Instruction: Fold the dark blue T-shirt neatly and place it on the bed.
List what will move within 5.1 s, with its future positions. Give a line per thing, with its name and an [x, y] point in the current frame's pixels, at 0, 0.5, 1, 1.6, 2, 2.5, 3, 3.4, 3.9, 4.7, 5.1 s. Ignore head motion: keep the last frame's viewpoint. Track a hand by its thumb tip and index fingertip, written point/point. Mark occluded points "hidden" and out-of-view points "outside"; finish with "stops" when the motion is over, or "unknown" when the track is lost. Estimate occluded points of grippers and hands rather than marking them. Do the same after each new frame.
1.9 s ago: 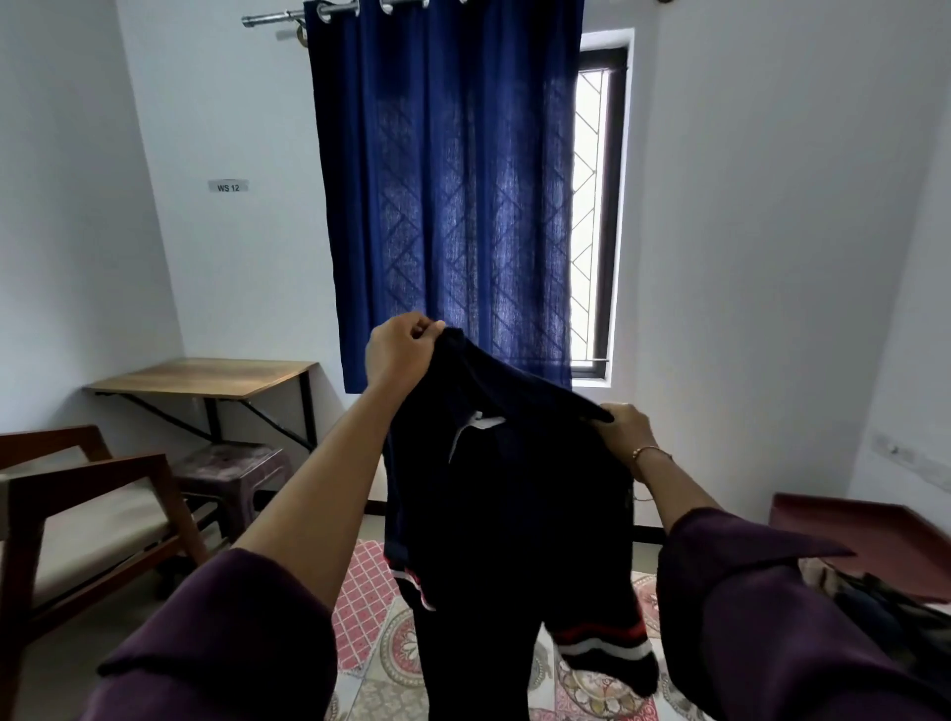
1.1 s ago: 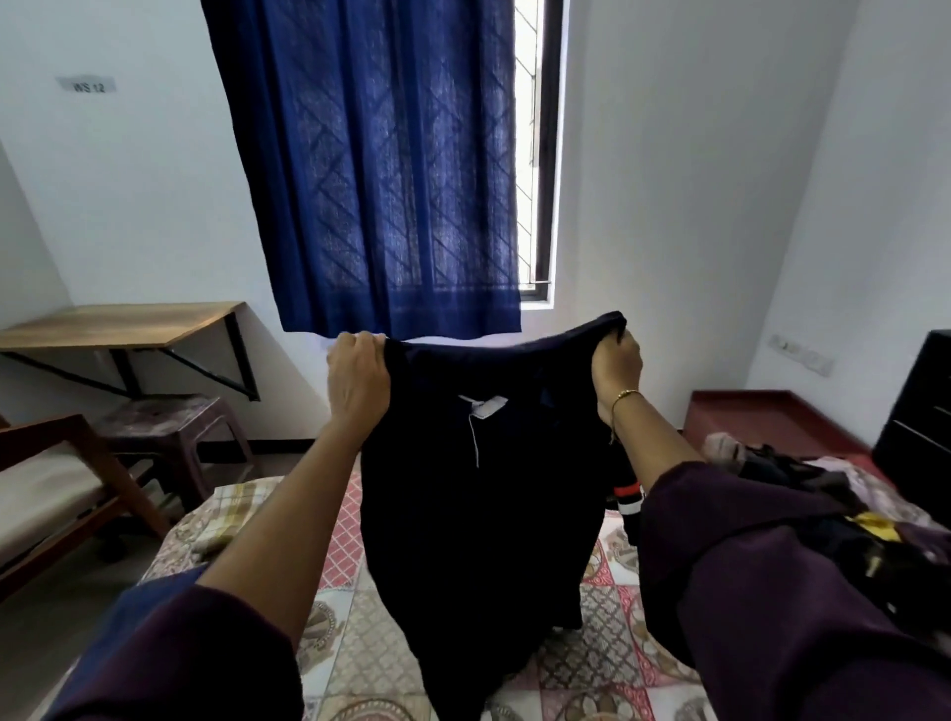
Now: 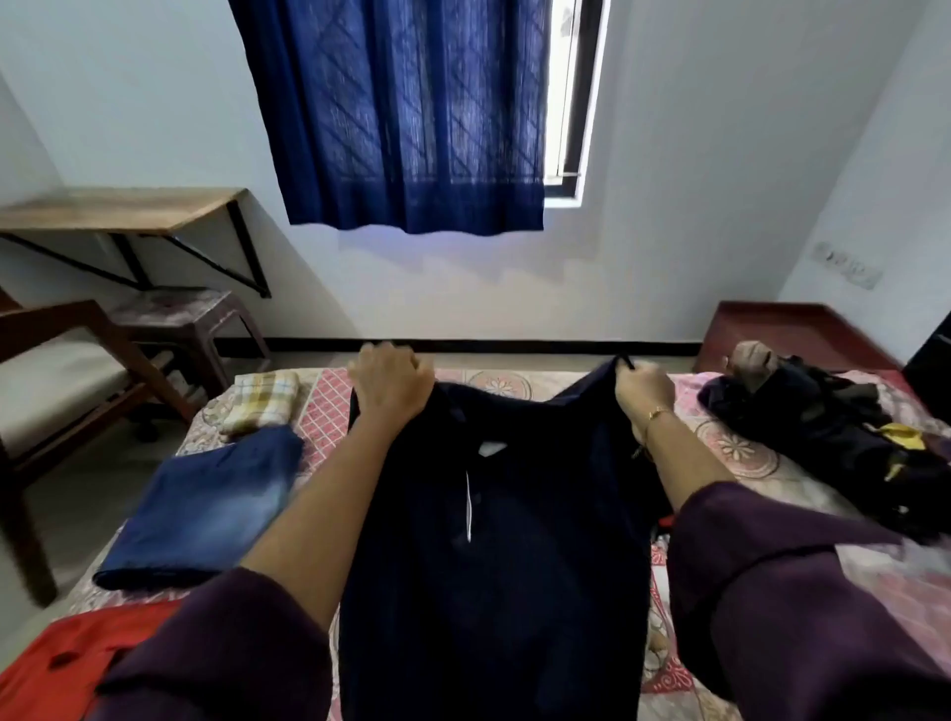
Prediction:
dark blue polo T-shirt: [498, 572] [487, 512] [487, 530] [485, 559] [488, 580] [486, 584] [491, 581] [481, 592] [485, 591] [489, 594] [491, 608]
left hand: [413, 354]/[406, 368] [431, 396]/[427, 401] [438, 435]/[428, 431] [435, 588]/[415, 574] [422, 660]/[392, 662] outside/[355, 710] outside outside outside outside outside
right hand: [619, 358]/[618, 376] [570, 416]/[568, 421] [540, 456]/[555, 433] [547, 593]/[551, 562] [573, 667]/[584, 643] outside/[614, 689] outside/[636, 697] outside outside outside outside

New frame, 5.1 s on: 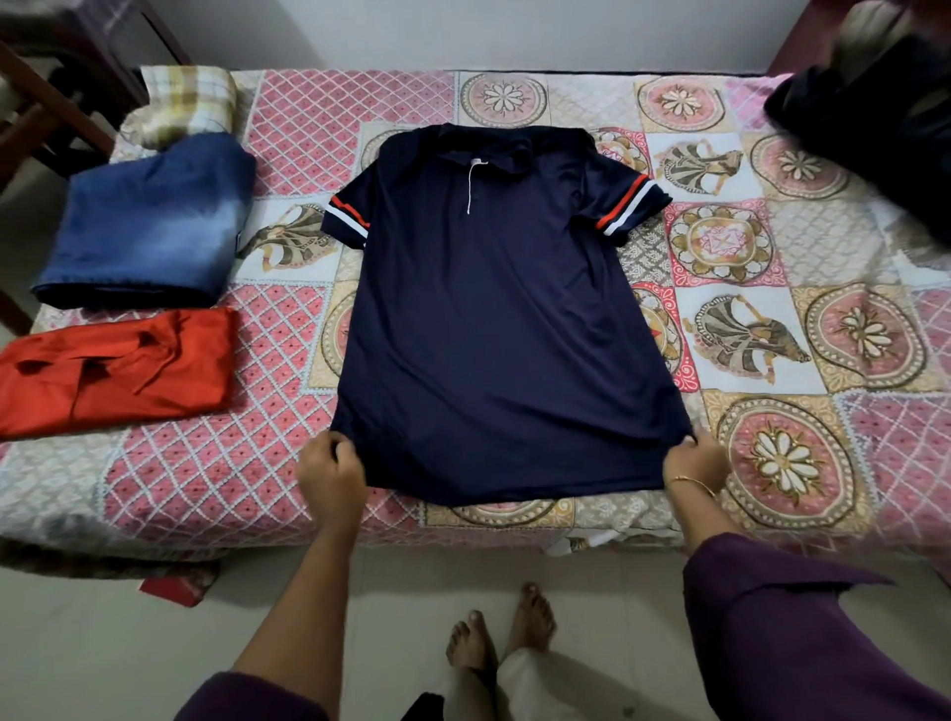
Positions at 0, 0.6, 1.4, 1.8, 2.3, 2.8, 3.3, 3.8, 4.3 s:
dark blue polo T-shirt: [495, 312] [567, 117] outside outside outside [521, 183] [527, 293] [526, 301] [526, 309]
left hand: [349, 443]/[355, 442] outside unknown
right hand: [686, 441]/[685, 431] outside unknown

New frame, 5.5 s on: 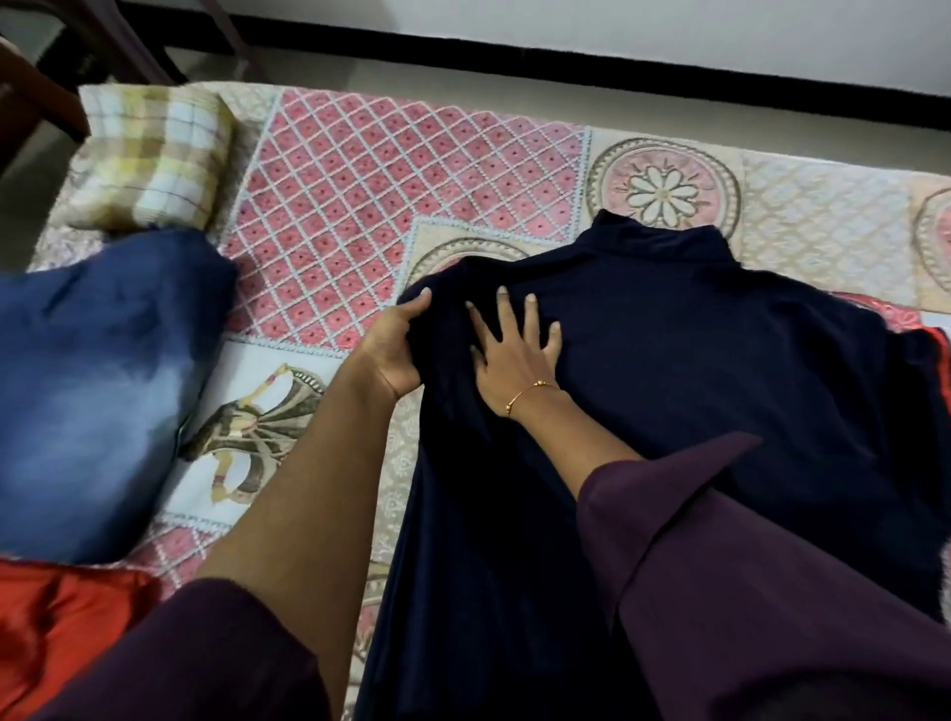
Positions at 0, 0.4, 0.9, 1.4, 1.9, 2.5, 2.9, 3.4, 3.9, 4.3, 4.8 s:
dark blue polo T-shirt: [624, 431] [595, 433] [566, 431] [551, 442] [537, 456] [523, 458] [529, 475] [587, 536] [614, 573] [630, 572] [699, 566]
left hand: [432, 296]/[460, 306] [323, 307]/[299, 303] [275, 357]/[292, 349] [317, 327]/[331, 342] [259, 314]/[263, 326] [278, 326]/[260, 309] [297, 337]/[296, 310] [520, 437]/[541, 362] [529, 458]/[505, 391] [675, 475]/[666, 409] [901, 512]/[855, 428]
right hand: [472, 345]/[470, 299] [458, 355]/[456, 301] [371, 377]/[415, 296] [362, 393]/[406, 294] [367, 342]/[412, 284] [472, 241]/[466, 236] [413, 314]/[424, 286] [531, 323]/[504, 348] [605, 411]/[628, 369] [801, 458]/[803, 428] [948, 453]/outside

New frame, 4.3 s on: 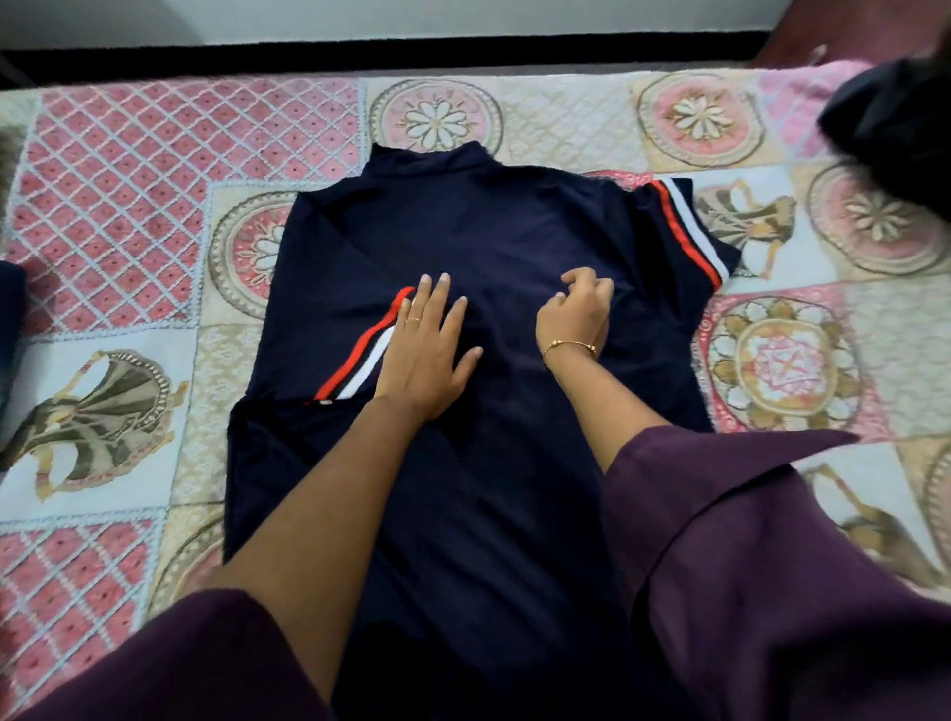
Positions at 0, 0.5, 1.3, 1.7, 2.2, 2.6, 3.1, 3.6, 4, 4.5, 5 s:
dark blue polo T-shirt: [475, 439] [539, 421] [497, 438] [478, 456] [480, 467] [480, 473] [466, 439] [470, 446] [477, 479] [455, 537] [515, 573]
left hand: [484, 341]/[466, 290] [661, 322]/[626, 273] [465, 323]/[452, 300] [464, 358]/[473, 350] [492, 363]/[483, 387] [486, 323]/[447, 310] [438, 348]/[414, 297] [494, 355]/[460, 324] [463, 451]/[430, 404] [556, 538]/[542, 518] [649, 415]/[605, 375]
right hand: [579, 301]/[578, 279] [691, 273]/[705, 281] [605, 306]/[599, 284] [593, 324]/[600, 291] [591, 328]/[602, 293] [579, 304]/[586, 271] [529, 248]/[547, 211] [547, 288]/[564, 252] [611, 423]/[636, 385] [695, 640]/[730, 622] outside

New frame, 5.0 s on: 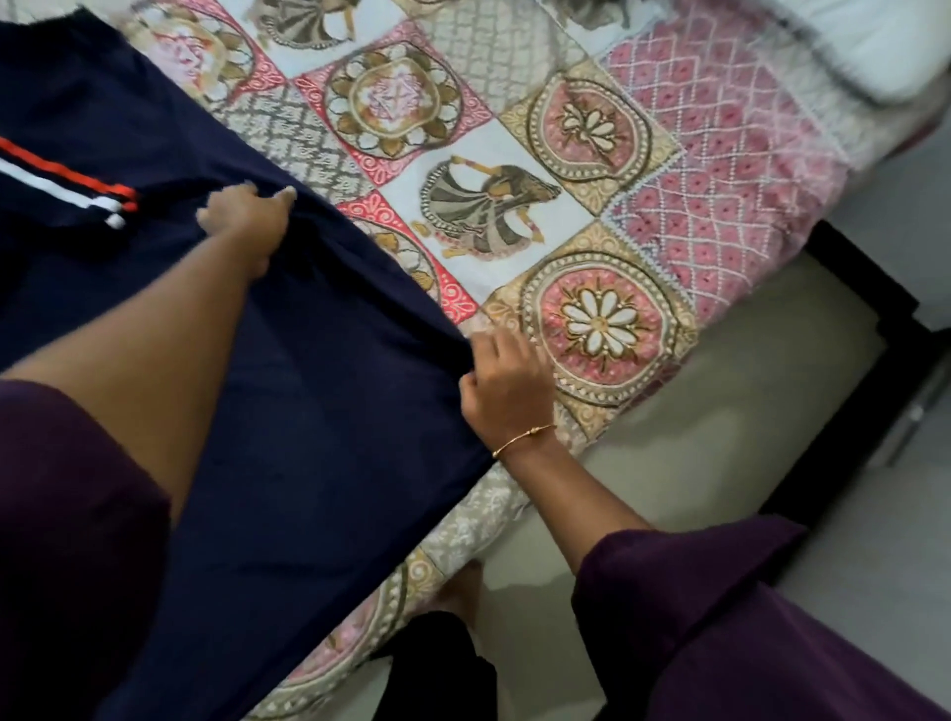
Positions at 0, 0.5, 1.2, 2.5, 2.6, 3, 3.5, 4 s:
dark blue polo T-shirt: [223, 364] [225, 345] [113, 365] [109, 367] [108, 365] [142, 355] [112, 378] [119, 366]
left hand: [288, 184]/[244, 177] [216, 196]/[220, 160] [278, 299]/[251, 259] outside outside [48, 357]/[10, 316] [123, 466]/[87, 448] [174, 605]/[110, 624]
right hand: [480, 370]/[474, 358] [423, 456]/[407, 451] [357, 450]/[381, 466] [4, 689]/outside [72, 649]/[43, 657] [214, 633]/[175, 667] [256, 547]/[244, 576] [406, 443]/[441, 375]

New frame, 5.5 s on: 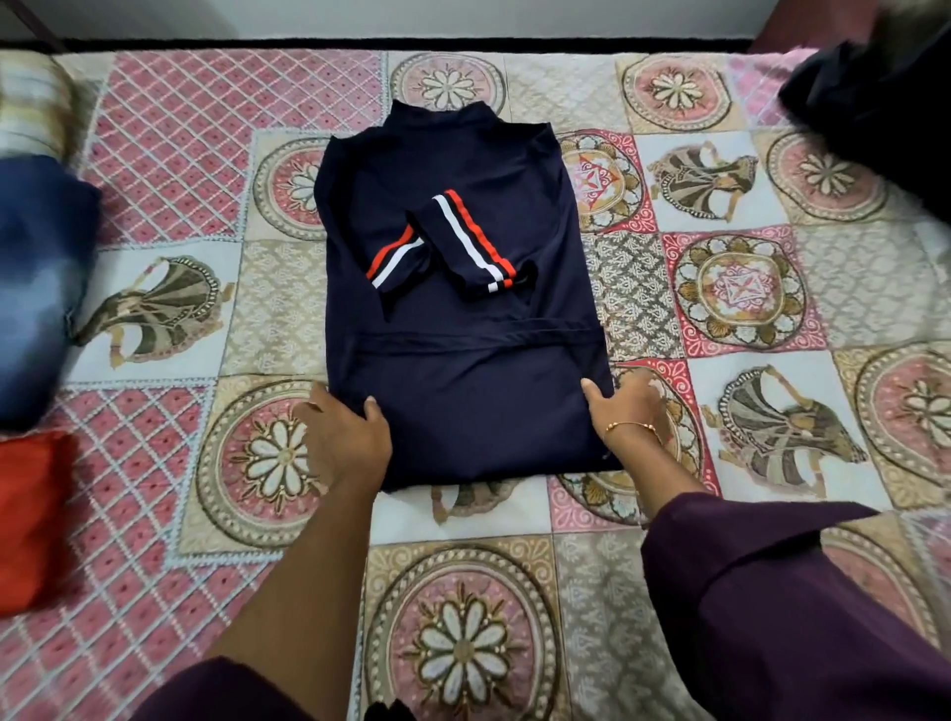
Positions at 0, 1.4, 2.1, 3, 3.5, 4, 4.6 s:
dark blue polo T-shirt: [461, 305] [450, 224] [445, 147] [441, 160] [334, 132] [376, 334] [378, 422]
left hand: [366, 397]/[314, 390] [348, 284]/[304, 289] [330, 98]/[322, 101] [365, 124]/[361, 147] [199, 159]/[173, 128] [242, 440]/[258, 420] [351, 573]/[365, 535]
right hand: [590, 381]/[631, 387] [563, 274]/[596, 279] [560, 109]/[562, 97] [513, 130]/[523, 129] [477, 137]/[474, 111] [539, 334]/[495, 315] [347, 509]/[369, 507]

